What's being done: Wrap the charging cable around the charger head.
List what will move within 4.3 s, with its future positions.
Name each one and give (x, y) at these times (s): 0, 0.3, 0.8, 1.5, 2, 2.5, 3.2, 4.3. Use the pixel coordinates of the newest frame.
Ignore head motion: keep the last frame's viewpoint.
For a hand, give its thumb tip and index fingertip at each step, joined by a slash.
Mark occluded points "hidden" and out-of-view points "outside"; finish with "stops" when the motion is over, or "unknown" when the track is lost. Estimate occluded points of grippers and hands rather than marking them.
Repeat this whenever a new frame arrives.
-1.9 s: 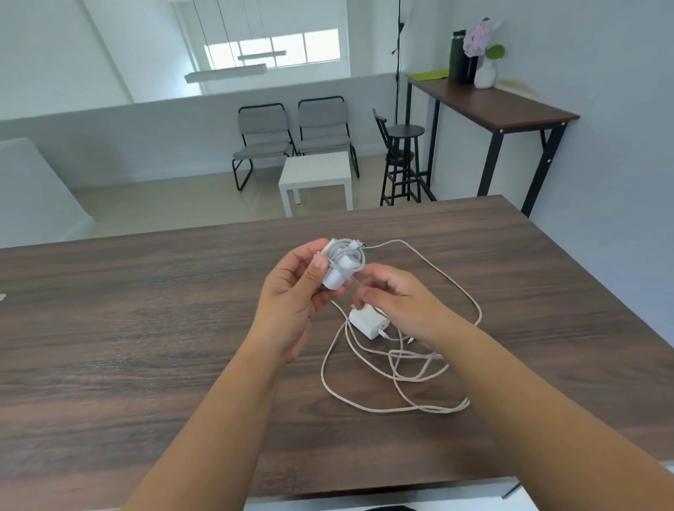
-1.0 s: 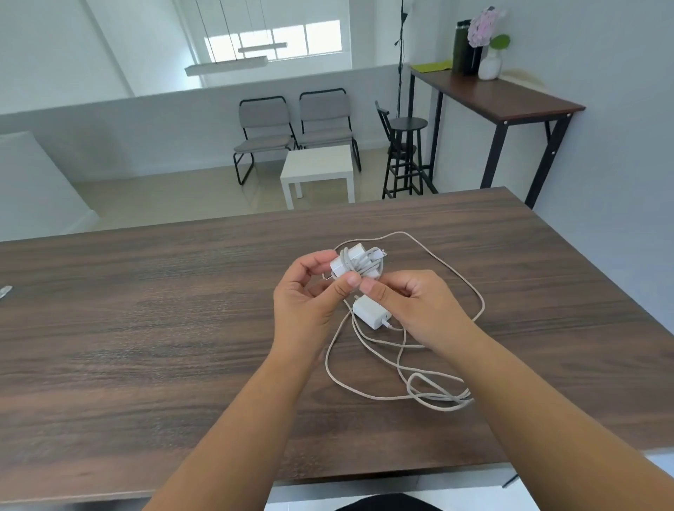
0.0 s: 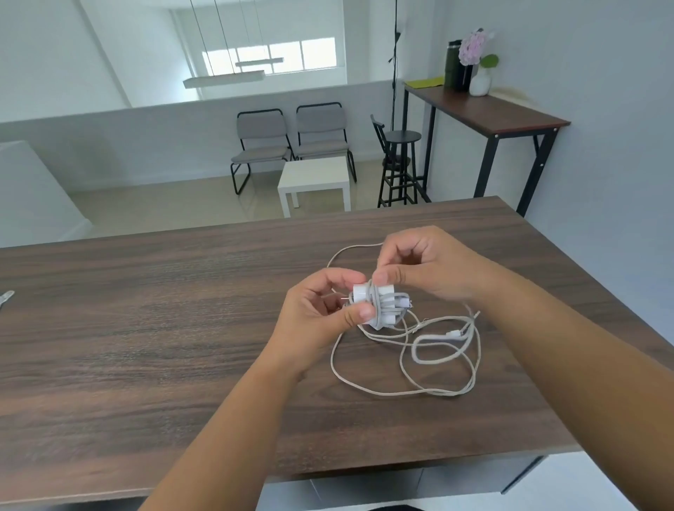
white charger with coiled cable: (379, 303) (374, 301) (342, 262) (376, 304) (381, 296) (341, 255) (302, 230) (351, 236)
left hand: (374, 313)/(367, 283) (366, 305)/(363, 277) (336, 264)/(320, 257) (381, 311)/(379, 284) (369, 285)/(368, 259) (315, 252)/(328, 234) (278, 229)/(288, 216) (330, 233)/(339, 219)
right hand: (369, 280)/(378, 281) (379, 270)/(380, 278) (364, 309)/(346, 284) (395, 289)/(388, 286) (375, 283)/(366, 272) (375, 267)/(367, 272) (386, 295)/(379, 304) (356, 280)/(340, 258)

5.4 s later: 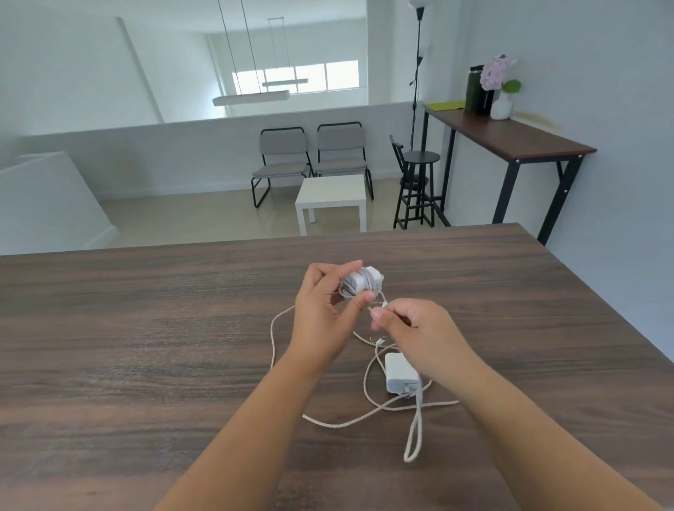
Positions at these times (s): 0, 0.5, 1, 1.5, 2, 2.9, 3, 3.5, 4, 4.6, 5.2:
white charger with coiled cable: (362, 282) (369, 303) (375, 332) (376, 342) (377, 349) (378, 327) (377, 315) (374, 296) (381, 351) (392, 362) (373, 307)
left hand: (372, 290)/(361, 261) (376, 312)/(372, 284) (376, 343)/(374, 294) (370, 335)/(376, 314) (377, 338)/(375, 328) (365, 321)/(368, 299) (361, 312)/(364, 289) (366, 295)/(362, 275) (378, 350)/(381, 322) (386, 357)/(392, 331) (369, 321)/(361, 291)
right hand: (375, 308)/(373, 330) (379, 291)/(391, 316) (372, 314)/(387, 303) (392, 319)/(389, 312) (397, 323)/(389, 321) (375, 308)/(376, 321) (370, 309)/(349, 313) (354, 312)/(356, 307) (374, 323)/(390, 340) (388, 316)/(397, 332) (374, 334)/(369, 347)

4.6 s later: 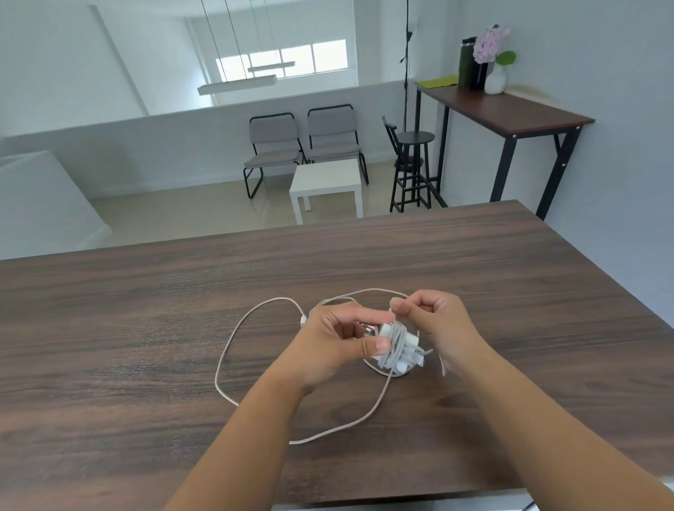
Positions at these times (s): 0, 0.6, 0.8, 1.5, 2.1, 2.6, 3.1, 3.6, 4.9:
white charger with coiled cable: (397, 348) (375, 293) (373, 296) (340, 247) (317, 220) (271, 185) (286, 189) (334, 202) (379, 250)
left hand: (391, 344)/(396, 317) (372, 308)/(362, 278) (371, 313)/(366, 279) (341, 256)/(332, 240) (315, 226)/(307, 217) (268, 191)/(270, 186) (283, 196)/(278, 188) (329, 207)/(327, 196) (367, 253)/(373, 229)
right hand: (391, 302)/(400, 317) (377, 320)/(373, 334) (378, 321)/(376, 335) (383, 317)/(368, 310) (433, 293)/(416, 297) (426, 271)/(423, 287) (425, 279)/(410, 278) (370, 236)/(369, 242) (386, 256)/(378, 243)

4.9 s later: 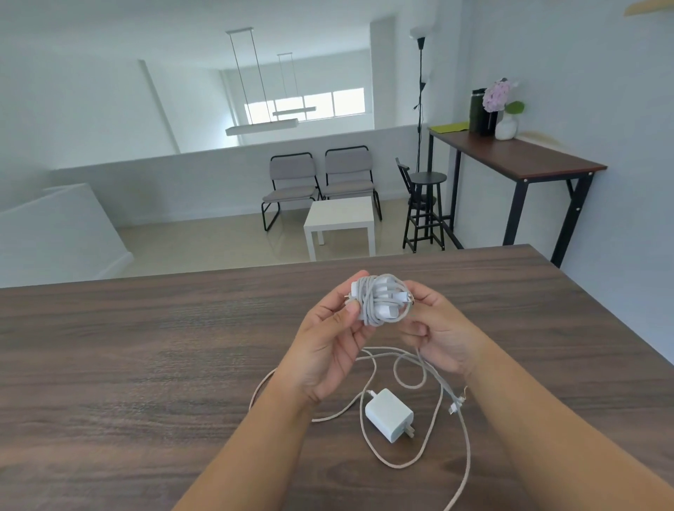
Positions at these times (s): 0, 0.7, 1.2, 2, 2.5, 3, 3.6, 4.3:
white charger with coiled cable: (380, 299) (372, 293) (352, 291) (351, 314) (350, 318) (292, 285) (284, 295) (294, 294)
left hand: (366, 304)/(375, 277) (361, 304)/(360, 281) (353, 302)/(346, 267) (371, 330)/(358, 289) (354, 311)/(358, 295) (292, 276)/(287, 272) (283, 286)/(275, 280) (292, 287)/(288, 277)
right hand: (387, 306)/(381, 291) (382, 318)/(375, 315) (382, 319)/(385, 330) (363, 315)/(372, 314) (452, 289)/(410, 296) (456, 321)/(443, 310) (522, 349)/(518, 336) (379, 308)/(374, 305)

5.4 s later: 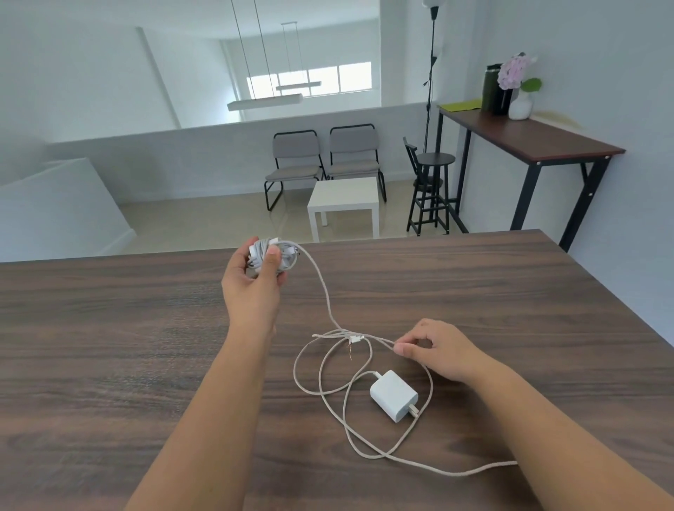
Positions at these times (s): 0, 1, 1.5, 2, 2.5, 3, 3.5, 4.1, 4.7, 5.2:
white charger with coiled cable: (272, 256) (340, 265) (299, 273) (297, 275) (343, 287) (366, 305) (383, 307) (351, 296) (375, 314) (373, 310)
left hand: (271, 249)/(257, 237) (338, 260)/(327, 247) (295, 265)/(291, 260) (291, 267)/(284, 261) (347, 283)/(338, 267) (367, 303)/(364, 282) (362, 299)/(369, 284) (355, 301)/(339, 278) (378, 315)/(368, 287) (366, 298)/(375, 285)
right hand: (393, 349)/(393, 345) (370, 294)/(359, 286) (387, 325)/(378, 330) (389, 285)/(388, 275) (363, 273)/(358, 272) (367, 276)/(370, 280) (383, 280)/(384, 288) (381, 331)/(379, 338) (386, 304)/(397, 304) (388, 297)/(392, 302)

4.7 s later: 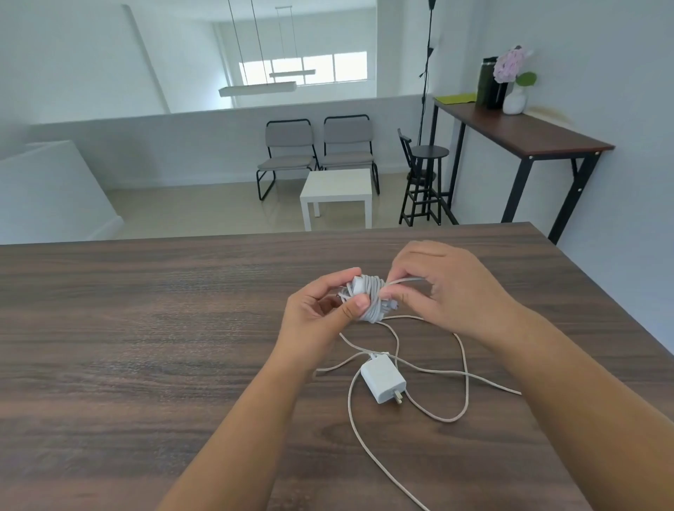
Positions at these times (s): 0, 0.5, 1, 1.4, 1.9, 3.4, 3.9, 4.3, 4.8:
white charger with coiled cable: (368, 298) (365, 295) (369, 312) (380, 322) (373, 310) (369, 300) (370, 295) (370, 295) (363, 286)
left hand: (370, 299)/(361, 272) (358, 282)/(367, 270) (377, 313)/(371, 295) (387, 325)/(391, 300) (373, 313)/(375, 294) (370, 296)/(374, 287) (371, 293)/(371, 281) (361, 290)/(371, 282) (346, 281)/(366, 273)
right hand: (378, 288)/(389, 288) (381, 281)/(385, 287) (393, 304)/(409, 298) (395, 285)/(403, 265) (409, 287)/(423, 263) (395, 300)/(393, 286) (394, 288)/(401, 285) (392, 306)/(388, 287) (400, 297)/(398, 287)

